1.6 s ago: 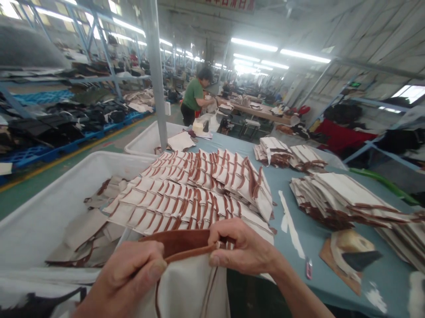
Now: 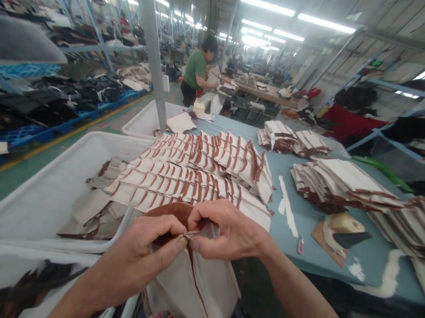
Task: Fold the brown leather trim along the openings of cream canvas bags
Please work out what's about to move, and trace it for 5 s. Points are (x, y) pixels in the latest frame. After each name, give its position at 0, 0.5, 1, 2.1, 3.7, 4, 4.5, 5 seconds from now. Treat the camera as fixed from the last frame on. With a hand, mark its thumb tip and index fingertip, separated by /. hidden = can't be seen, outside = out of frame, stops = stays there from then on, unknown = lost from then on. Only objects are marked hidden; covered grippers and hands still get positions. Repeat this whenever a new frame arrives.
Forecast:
cream canvas bag with brown trim: (193, 269) (198, 270) (191, 276) (189, 291) (214, 298) (224, 301) (226, 301) (218, 292)
right hand: (195, 239)/(194, 238) (197, 237)/(203, 243) (194, 241)/(207, 242) (195, 270)/(200, 268) (228, 297)/(232, 274) (215, 306)/(221, 279) (216, 317)/(225, 273) (217, 281)/(229, 273)

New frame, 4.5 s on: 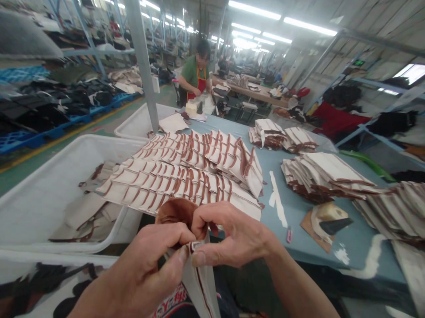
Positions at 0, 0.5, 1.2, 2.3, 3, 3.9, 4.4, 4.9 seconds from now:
cream canvas bag with brown trim: (197, 265) (191, 259) (186, 267) (177, 279) (190, 263) (182, 247) (186, 234) (178, 241)
left hand: (182, 245)/(188, 266) (182, 242)/(190, 262) (172, 240)/(176, 257) (166, 259)/(161, 278) (182, 241)/(171, 264) (167, 235)/(158, 256) (174, 220)/(157, 242) (173, 222)/(167, 235)
right hand: (183, 273)/(199, 245) (192, 251)/(203, 245) (186, 249)/(189, 250) (189, 260)/(187, 267) (190, 244)/(187, 251) (185, 205)/(200, 220) (180, 200)/(196, 211) (182, 199)/(194, 213)

